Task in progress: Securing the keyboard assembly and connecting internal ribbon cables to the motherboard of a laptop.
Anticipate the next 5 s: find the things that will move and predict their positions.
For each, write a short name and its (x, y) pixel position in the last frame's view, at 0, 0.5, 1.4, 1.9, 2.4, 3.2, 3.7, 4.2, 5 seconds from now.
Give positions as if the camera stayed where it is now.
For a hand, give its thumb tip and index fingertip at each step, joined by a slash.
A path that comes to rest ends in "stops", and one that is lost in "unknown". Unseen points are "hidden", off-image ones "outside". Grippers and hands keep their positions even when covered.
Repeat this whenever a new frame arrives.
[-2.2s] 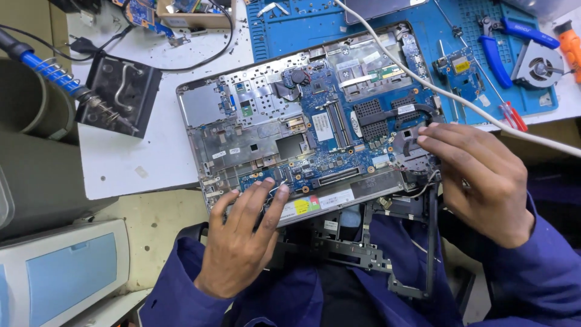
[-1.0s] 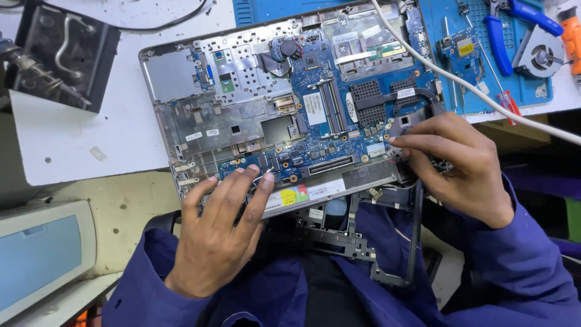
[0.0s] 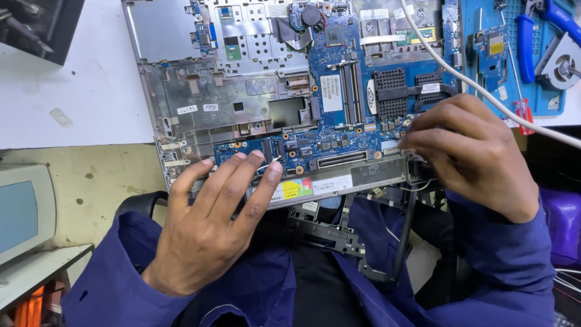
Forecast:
left hand: (260, 188)/(276, 166) (259, 188)/(275, 167) (258, 189)/(273, 167) (258, 189)/(273, 167) (258, 190)/(272, 167) (259, 188)/(272, 166) (287, 204)/(285, 167) (394, 198)/(406, 155) (387, 169)/(408, 135)
right hand: (415, 144)/(403, 143) (405, 136)/(406, 138) (402, 144)/(405, 134) (410, 132)/(404, 134) (405, 140)/(408, 138) (403, 155)/(404, 148) (405, 150)/(408, 142) (411, 151)/(417, 137) (414, 152)/(444, 149)

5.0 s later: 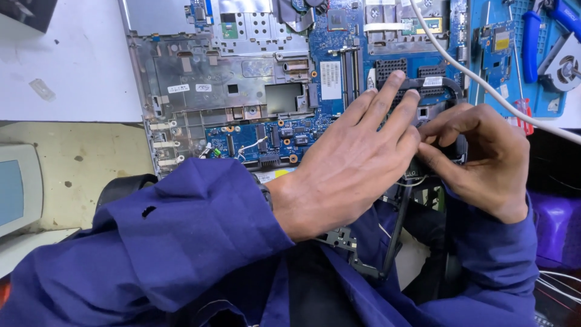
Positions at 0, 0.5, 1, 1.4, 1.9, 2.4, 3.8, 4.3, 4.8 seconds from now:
left hand: (388, 161)/(411, 128) (389, 157)/(408, 129) (390, 154)/(406, 127) (389, 153)/(405, 130) (385, 156)/(405, 130) (389, 155)/(404, 128) (398, 147)/(388, 146) (395, 141)/(385, 142) (396, 138)/(385, 144)
right hand: (416, 146)/(447, 143) (412, 148)/(442, 147) (422, 133)/(446, 144) (432, 128)/(449, 128) (422, 129)/(446, 101) (410, 137)/(437, 102) (406, 143)/(421, 136) (407, 142)/(432, 134) (408, 141)/(438, 137)

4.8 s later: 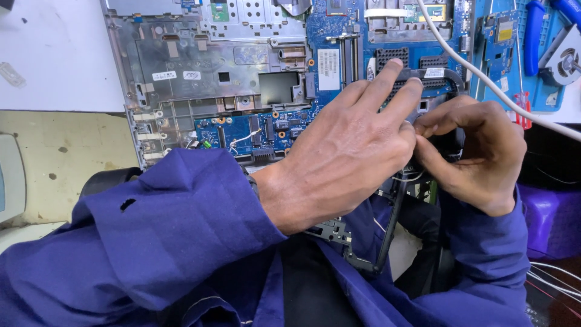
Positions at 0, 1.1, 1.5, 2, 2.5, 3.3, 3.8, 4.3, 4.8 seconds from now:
left hand: (399, 132)/(388, 137) (398, 136)/(388, 135) (396, 136)/(389, 136) (401, 136)/(395, 135) (401, 139)/(388, 142) (395, 138)/(388, 134) (394, 139)/(388, 140) (392, 144)/(392, 136) (379, 154)/(392, 133)
right hand: (411, 135)/(443, 131) (412, 135)/(447, 133) (415, 126)/(439, 126) (413, 125)/(427, 127) (411, 124)/(423, 123) (408, 128)/(419, 131) (412, 125)/(420, 134) (410, 128)/(425, 132) (405, 146)/(422, 128)

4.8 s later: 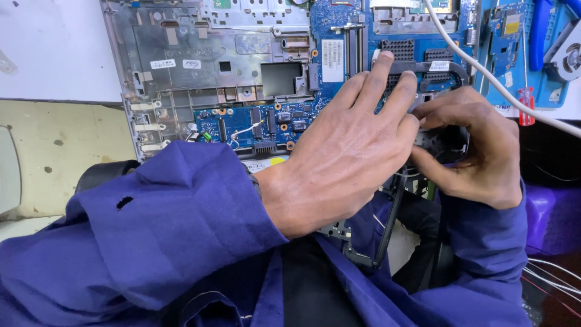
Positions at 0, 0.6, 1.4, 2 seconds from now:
left hand: (382, 149)/(396, 127) (356, 167)/(404, 120) (366, 156)/(411, 123) (375, 156)/(410, 120)
right hand: (409, 141)/(427, 123) (395, 166)/(426, 127) (439, 116)/(422, 121) (433, 114)/(421, 124)

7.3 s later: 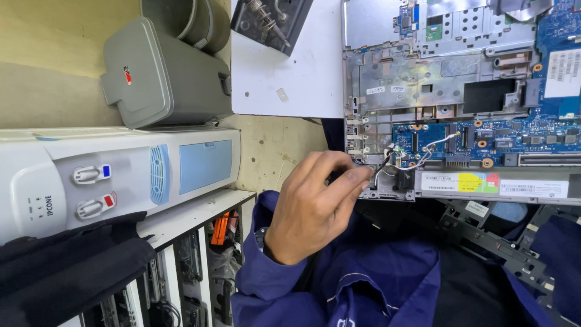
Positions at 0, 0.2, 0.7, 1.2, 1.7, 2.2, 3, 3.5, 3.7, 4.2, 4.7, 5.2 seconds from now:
black power jack cable: (379, 169) (379, 169) (378, 172) (366, 172) (352, 179) (345, 182) (332, 182) (336, 180) (334, 180) (331, 180) (351, 177) (367, 179)
left hand: (362, 176)/(368, 174) (359, 177)/(365, 176) (358, 177)/(368, 165) (341, 189)/(325, 130) (339, 186)/(328, 128) (336, 195)/(329, 125) (334, 193)/(328, 129) (335, 193)/(327, 131) (337, 192)/(327, 129) (338, 192)/(328, 131) (343, 188)/(328, 130) (345, 183)/(332, 132)

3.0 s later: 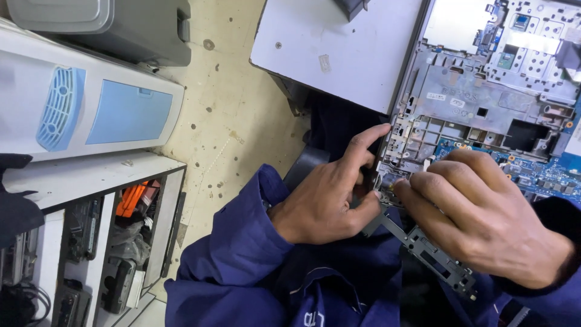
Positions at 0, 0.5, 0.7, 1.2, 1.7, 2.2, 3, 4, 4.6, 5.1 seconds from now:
black power jack cable: (389, 185) (387, 183) (389, 184) (387, 183) (389, 182) (406, 188) stops
left hand: (374, 196)/(387, 124) (374, 196)/(385, 126) (376, 196)/(385, 124) (375, 195)/(384, 126) (384, 193)/(385, 125) (385, 187)/(386, 128) (391, 186)/(388, 129) (387, 192)/(387, 132) (387, 180)/(379, 124) (379, 176)/(370, 121)
right hand: (402, 195)/(398, 184) (406, 205)/(397, 185) (403, 209)/(397, 189) (396, 194)/(397, 182) (417, 212)/(399, 188) (452, 220)/(441, 180) (453, 213)/(455, 182) (477, 289)/(447, 244) outside outside

